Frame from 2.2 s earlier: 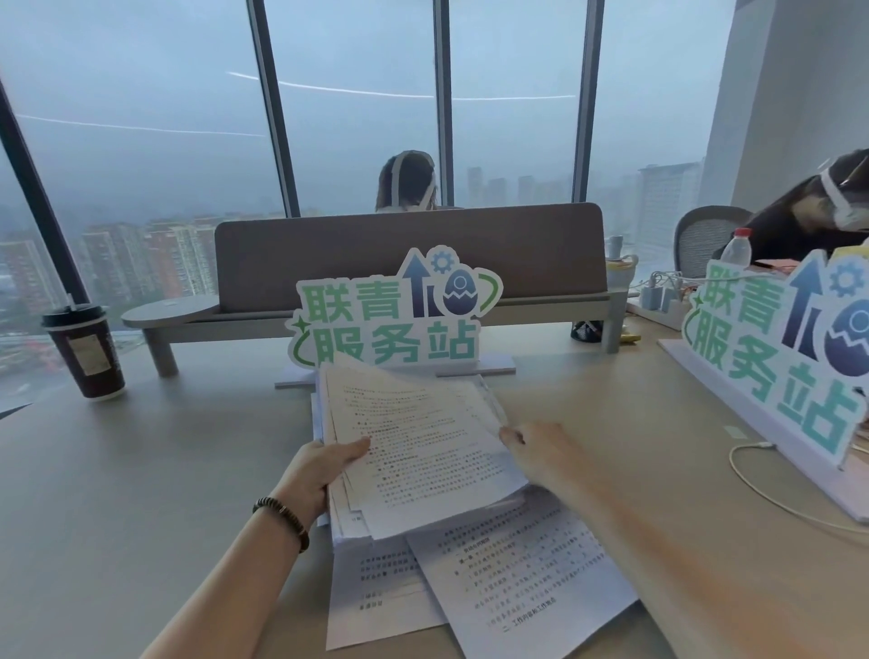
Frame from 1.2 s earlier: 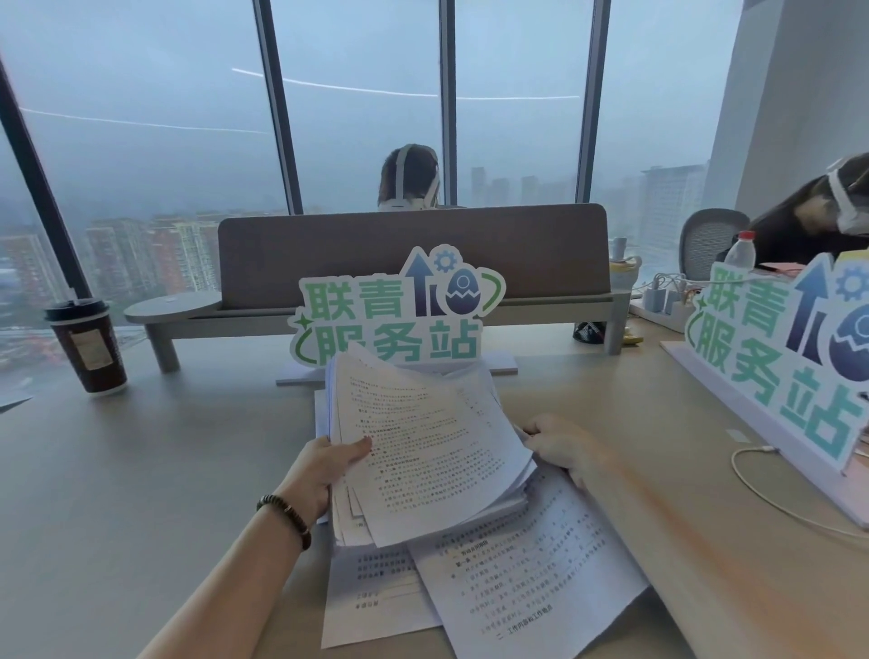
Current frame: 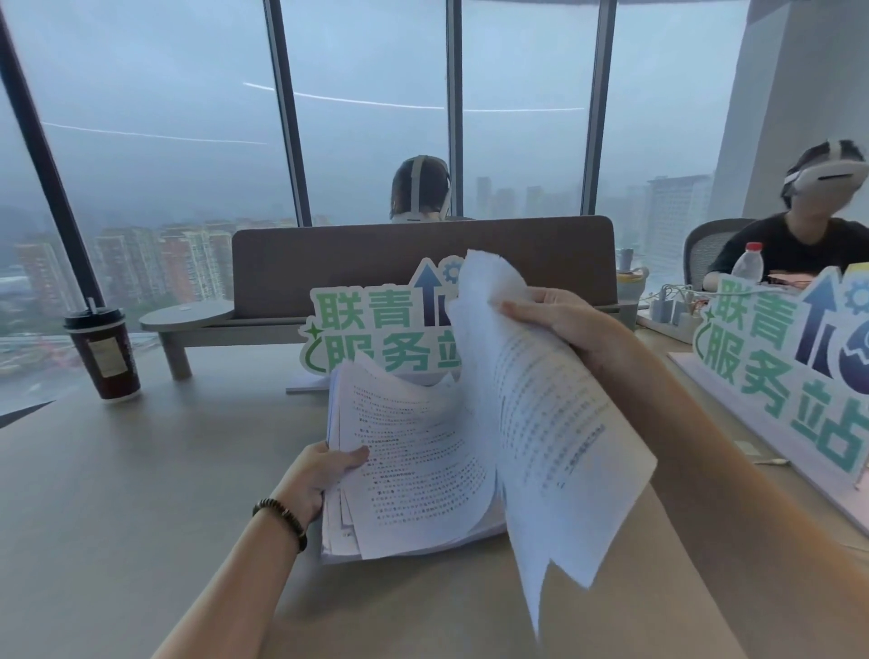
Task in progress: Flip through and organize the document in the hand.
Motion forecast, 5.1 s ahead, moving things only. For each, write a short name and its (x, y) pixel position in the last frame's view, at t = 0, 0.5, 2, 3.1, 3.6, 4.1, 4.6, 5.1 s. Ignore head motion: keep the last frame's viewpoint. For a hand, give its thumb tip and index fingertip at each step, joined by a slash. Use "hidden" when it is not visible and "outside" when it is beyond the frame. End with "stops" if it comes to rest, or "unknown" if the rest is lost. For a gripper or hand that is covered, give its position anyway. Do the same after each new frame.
stack of printed papers: (411, 459) (373, 452) (448, 494) (445, 464) (443, 328) (457, 359) stops
few loose printed sheets: (543, 421) (509, 468) (469, 514) hidden hidden hidden hidden hidden
left hand: (371, 457)/(367, 455) (370, 449)/(370, 451) (394, 455)/(399, 459) (395, 450)/(393, 425) (388, 358)/(385, 343) (398, 385)/(404, 374) (402, 366)/(404, 355) (402, 362)/(410, 352)
right hand: (496, 306)/(490, 310) (538, 401)/(537, 398) (508, 443)/(527, 459) (490, 427)/(501, 446) (500, 345)/(514, 328) (517, 368)/(522, 357) (516, 321)/(536, 284) (507, 314)/(549, 249)

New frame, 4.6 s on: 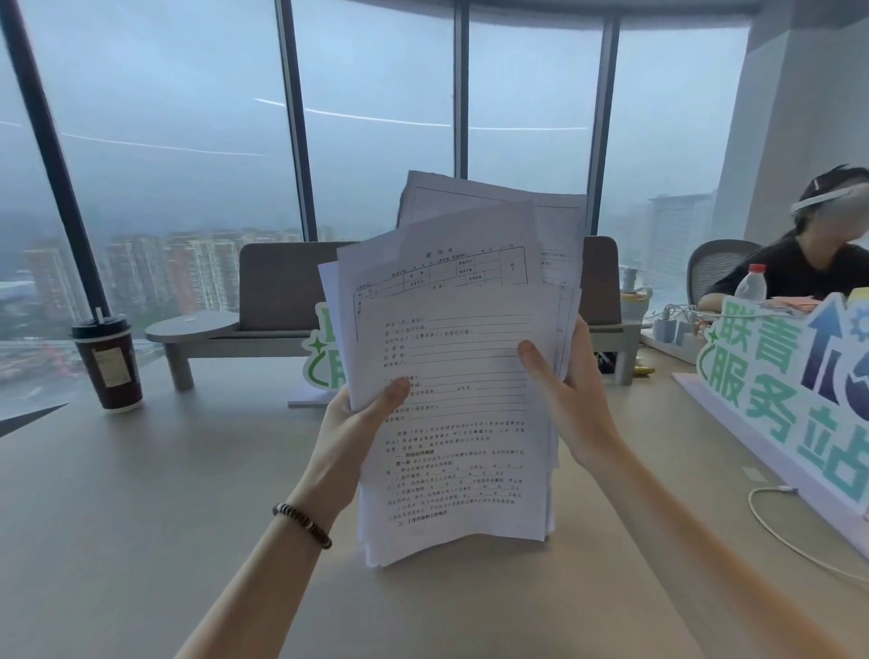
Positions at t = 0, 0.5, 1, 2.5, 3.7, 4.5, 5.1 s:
stack of printed papers: (456, 380) (455, 380) (461, 391) (465, 396) (477, 401) (479, 415) (475, 417)
left hand: (407, 386)/(408, 374) (407, 382)/(415, 372) (347, 336)/(401, 337) (424, 400)/(426, 400) (433, 418)/(441, 412) (387, 385)/(434, 379) (433, 412)/(440, 414)
right hand: (521, 342)/(541, 306) (512, 336)/(555, 272) (508, 345)/(540, 313) (514, 379)/(531, 363) (520, 294)/(526, 213) (527, 305)/(510, 260) (510, 407)/(512, 393)

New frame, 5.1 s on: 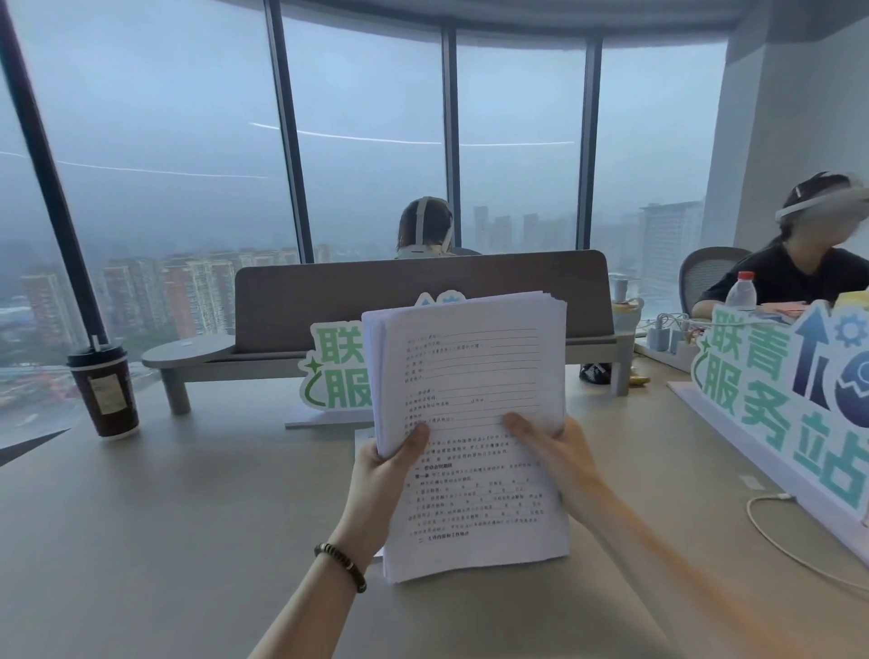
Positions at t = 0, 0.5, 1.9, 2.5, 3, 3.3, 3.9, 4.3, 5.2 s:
stack of printed papers: (470, 435) (459, 426) (426, 490) (427, 512) (443, 482) (453, 480) (445, 417) (442, 418) (444, 438)
single printed sheet: (363, 440) (363, 440) (501, 451) (469, 400) (456, 461) (454, 473) hidden hidden hidden
left hand: (428, 431)/(435, 433) (425, 452)/(430, 449) (382, 490)/(388, 497) (382, 474)/(388, 485) (392, 460)/(406, 478) (362, 439)/(404, 463) (397, 443)/(400, 418) (408, 459)/(409, 451) (382, 421)/(408, 425)
right hand: (504, 424)/(506, 410) (504, 451)/(505, 425) (512, 455)/(514, 458) (528, 348)/(524, 358) (517, 426)/(513, 449) (497, 459)/(496, 464) (498, 416)/(495, 390) (477, 427)/(475, 417) (481, 435)/(487, 441)

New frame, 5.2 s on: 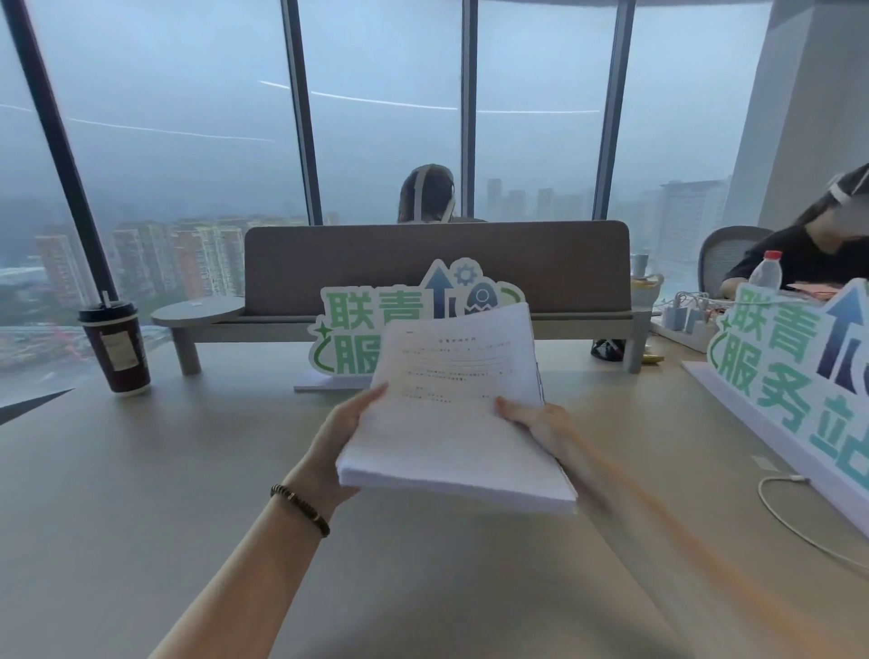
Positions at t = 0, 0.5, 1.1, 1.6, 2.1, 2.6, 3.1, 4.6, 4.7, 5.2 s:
stack of printed papers: (455, 405) (468, 376) (437, 405) (426, 411) (429, 408) (431, 410) (432, 409) (467, 378) (464, 374) (455, 380)
left hand: (393, 385)/(419, 391) (434, 407)/(437, 400) (356, 414)/(367, 410) (375, 423)/(368, 422) (372, 418)/(373, 427) (371, 436)/(367, 432) (357, 419)/(364, 420) (422, 401)/(431, 382) (419, 397)/(430, 380) (426, 415)/(431, 407)
right hand: (492, 404)/(498, 410) (496, 386)/(494, 396) (513, 393)/(530, 383) (486, 410)/(493, 399) (489, 399)/(494, 395) (488, 430)/(492, 420) (515, 378)/(499, 396) (522, 366)/(516, 354) (513, 367)/(514, 351) (485, 397)/(486, 390)

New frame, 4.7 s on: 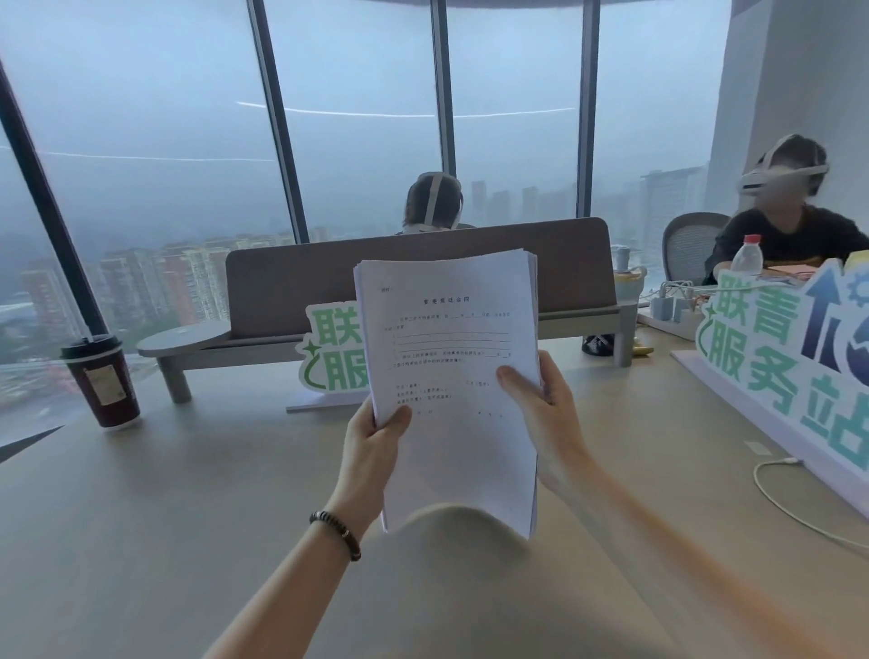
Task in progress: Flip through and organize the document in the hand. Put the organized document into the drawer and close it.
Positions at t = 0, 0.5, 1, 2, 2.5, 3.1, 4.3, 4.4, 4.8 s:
stack of printed papers: (451, 385) (443, 391) (437, 389) (374, 396) (274, 420) outside outside outside outside
left hand: (407, 411)/(417, 393) (416, 429)/(420, 420) (411, 426)/(414, 423) (310, 391)/(338, 389) (231, 460)/(221, 444) outside unknown
right hand: (498, 374)/(499, 357) (473, 405)/(474, 398) (474, 399)/(476, 399) (420, 381)/(414, 386) (335, 385)/(322, 396) (167, 480)/(160, 495) outside outside outside

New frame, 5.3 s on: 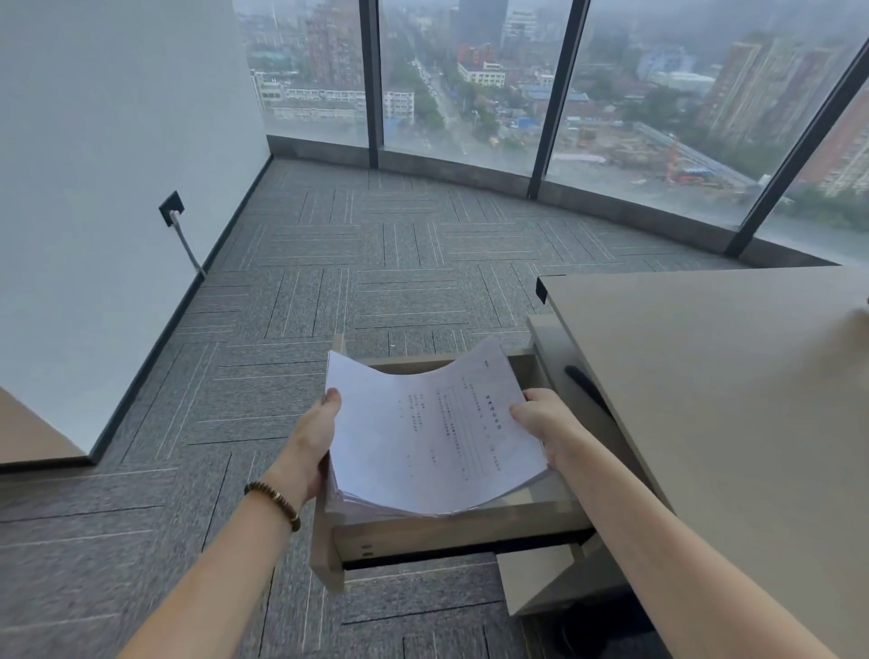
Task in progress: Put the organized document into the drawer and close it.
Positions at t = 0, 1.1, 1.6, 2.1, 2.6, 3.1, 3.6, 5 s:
stack of printed papers: (428, 435) (449, 448) (445, 451) (443, 451) (447, 450) (451, 451) (450, 449) hidden
beige desk drawer: (445, 516) (445, 516) (445, 516) (445, 516) (445, 516) (445, 516) (454, 466) (546, 443)
left hand: (336, 392)/(354, 394) (386, 418)/(372, 420) (389, 405)/(367, 414) (393, 406)/(355, 411) (408, 436)/(361, 409) (405, 393)/(382, 383) (318, 401)/(341, 412) (529, 408)/(532, 395)
right hand: (515, 412)/(507, 419) (525, 431)/(534, 416) (523, 432)/(528, 434) (519, 438)/(519, 440) (514, 439)/(529, 428) (510, 397)/(523, 386) (594, 336)/(594, 319) (611, 343)/(619, 327)

